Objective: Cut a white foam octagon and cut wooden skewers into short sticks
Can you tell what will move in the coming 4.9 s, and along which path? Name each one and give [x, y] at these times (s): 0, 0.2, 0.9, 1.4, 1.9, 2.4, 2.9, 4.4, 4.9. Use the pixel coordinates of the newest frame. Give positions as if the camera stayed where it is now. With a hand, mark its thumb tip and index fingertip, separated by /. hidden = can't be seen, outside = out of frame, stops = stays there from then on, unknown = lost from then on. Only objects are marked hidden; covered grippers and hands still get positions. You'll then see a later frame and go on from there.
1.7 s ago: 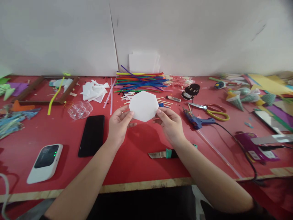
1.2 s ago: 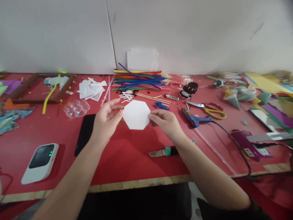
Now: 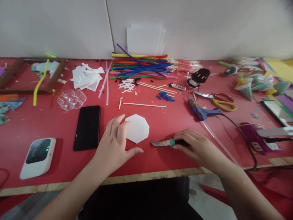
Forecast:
white foam octagon: [136, 128] [138, 129] [141, 143] stops
green and black utility knife: [174, 142] [176, 140] [169, 140] [166, 143] [167, 140] [166, 143] [165, 143] [171, 148] [181, 148]
left hand: [141, 148]/[131, 122] [136, 143]/[141, 130] [147, 157]/[150, 140] [146, 155]/[150, 139] [146, 155]/[149, 139] [146, 155]/[149, 139] [146, 155]/[149, 139] [145, 154]/[149, 138] [148, 160]/[149, 137]
right hand: [174, 145]/[173, 141] [178, 139]/[175, 138] [168, 142]/[154, 129] [164, 144]/[150, 134] [165, 142]/[151, 130] [164, 144]/[151, 134] [164, 144]/[151, 134] [171, 150]/[156, 139] [179, 149]/[164, 136]

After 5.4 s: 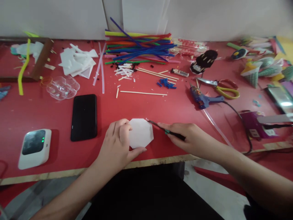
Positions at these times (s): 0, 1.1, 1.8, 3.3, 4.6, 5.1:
white foam octagon: [140, 133] [137, 126] [136, 126] [126, 113] [133, 125] [137, 118]
green and black utility knife: [172, 133] [175, 130] [180, 124] [182, 117] stops
thin white foam sliver: [148, 120] [148, 120] [148, 120] [130, 61] hidden hidden
left hand: [142, 145]/[133, 128] [139, 145]/[150, 141] [139, 140]/[120, 111] [135, 130]/[109, 122] [121, 121]/[119, 110] [116, 120]/[115, 107]
right hand: [170, 133]/[156, 124] [172, 131]/[160, 118] [174, 122]/[165, 111] [137, 72]/[133, 74] [148, 124]/[147, 122] [149, 122]/[149, 121]

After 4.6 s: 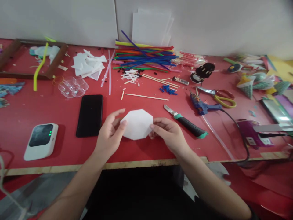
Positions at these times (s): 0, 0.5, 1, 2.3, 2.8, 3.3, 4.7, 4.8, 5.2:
white foam octagon: [137, 125] [140, 118] [139, 131] stops
green and black utility knife: [184, 121] [184, 121] [182, 121] [160, 132] stops
left hand: [126, 120]/[124, 110] [121, 119]/[120, 108] [136, 132]/[138, 119] [141, 142]/[147, 132] [141, 142]/[146, 132] [142, 141]/[147, 131] stops
right hand: [151, 125]/[150, 123] [152, 123]/[152, 123] [175, 122]/[177, 113] [159, 132]/[147, 122] [159, 132]/[147, 123] [160, 132]/[146, 123] stops

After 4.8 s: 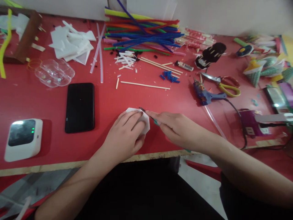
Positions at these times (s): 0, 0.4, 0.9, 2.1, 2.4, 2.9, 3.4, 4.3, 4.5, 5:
white foam octagon: [137, 122] [137, 122] [137, 122] [137, 122] [137, 122] [137, 122] [137, 122] [131, 115] [130, 115] [142, 126]
green and black utility knife: [161, 126] [161, 126] [161, 127] [160, 127] [160, 126] [160, 128] [164, 133] [182, 125] [177, 129] [170, 134]
left hand: [141, 134]/[144, 124] [141, 133]/[144, 124] [141, 133]/[144, 124] [141, 134]/[146, 123] [141, 133]/[145, 121] [141, 133]/[144, 122] [142, 133]/[144, 124] [125, 123]/[118, 104] [129, 128]/[129, 114] [145, 140]/[143, 122]
right hand: [159, 123]/[144, 113] [159, 124]/[144, 113] [158, 124]/[143, 113] [158, 124]/[143, 114] [157, 125]/[143, 114] [161, 129]/[146, 118] [167, 137]/[153, 123] [182, 123]/[174, 110] [179, 125]/[169, 113] [169, 127]/[157, 115]

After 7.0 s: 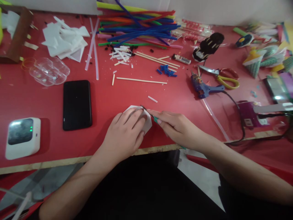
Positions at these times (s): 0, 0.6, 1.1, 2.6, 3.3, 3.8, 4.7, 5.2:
white foam octagon: [138, 120] [138, 120] [138, 120] [138, 121] [136, 124] [128, 104] [128, 109] [132, 113]
green and black utility knife: [161, 125] [161, 123] [161, 122] [177, 138] [181, 108] [182, 109] [185, 111] [190, 112]
thin white foam sliver: hidden hidden hidden [151, 113] [151, 113] [150, 101] hidden hidden
left hand: [142, 130]/[146, 117] [142, 130]/[146, 117] [142, 131]/[145, 118] [145, 132]/[146, 116] [136, 137]/[135, 107] [135, 119]/[115, 90] [137, 124]/[120, 96] [146, 130]/[145, 115]
right hand: [160, 121]/[145, 112] [159, 119]/[144, 110] [159, 118]/[143, 110] [175, 132]/[161, 120] [171, 106]/[169, 98] [158, 100]/[155, 102] [159, 83]/[156, 77] [186, 112]/[183, 103]

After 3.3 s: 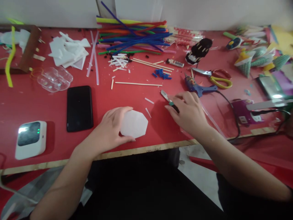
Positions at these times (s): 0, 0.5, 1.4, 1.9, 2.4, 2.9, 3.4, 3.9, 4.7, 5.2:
white foam octagon: [134, 124] [125, 106] [126, 110] [130, 114] [133, 120] stops
green and black utility knife: [176, 108] [177, 109] [179, 110] [184, 111] [163, 120] [159, 121] [157, 121] [157, 120] [158, 121] [163, 125]
thin white foam sliver: [148, 113] [147, 102] hidden hidden hidden hidden hidden hidden hidden hidden
left hand: [134, 136]/[132, 108] [133, 119]/[114, 93] [134, 124]/[118, 98] [144, 129]/[143, 115] [140, 130]/[143, 117] [141, 128]/[143, 117] [141, 127]/[142, 114] stops
right hand: [166, 107]/[165, 99] [154, 101]/[152, 103] [154, 85]/[151, 80] [181, 112]/[179, 103] [158, 122]/[149, 111] [155, 121]/[143, 109] [154, 121]/[143, 110] [154, 120]/[141, 110] [155, 120]/[142, 111] [160, 124]/[145, 117]

